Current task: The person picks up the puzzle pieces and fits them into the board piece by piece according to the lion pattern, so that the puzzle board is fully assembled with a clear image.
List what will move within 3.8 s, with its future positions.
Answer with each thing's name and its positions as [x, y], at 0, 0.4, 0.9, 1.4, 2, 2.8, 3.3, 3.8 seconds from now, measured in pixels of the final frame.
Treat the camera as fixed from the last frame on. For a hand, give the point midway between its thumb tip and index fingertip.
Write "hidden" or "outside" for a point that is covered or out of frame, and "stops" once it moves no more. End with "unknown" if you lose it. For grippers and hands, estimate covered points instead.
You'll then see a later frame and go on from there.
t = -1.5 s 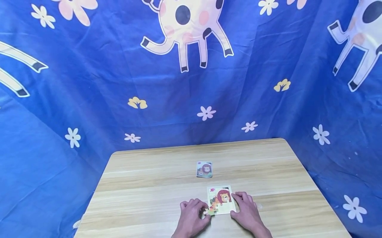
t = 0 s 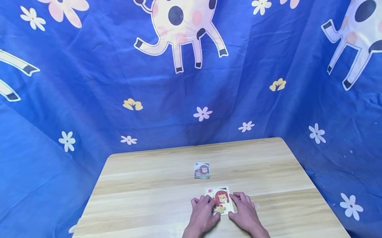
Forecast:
left hand: [208, 210] [208, 210] [208, 210] [209, 209] [206, 208] [191, 214] [187, 218] [186, 221]

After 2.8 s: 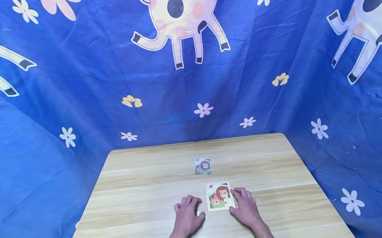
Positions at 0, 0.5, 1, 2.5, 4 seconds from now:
blue-green puzzle piece: [198, 213] [198, 213] [196, 216] [218, 203] [226, 203]
left hand: [192, 209] [188, 214] [187, 217] [207, 203] [219, 202]

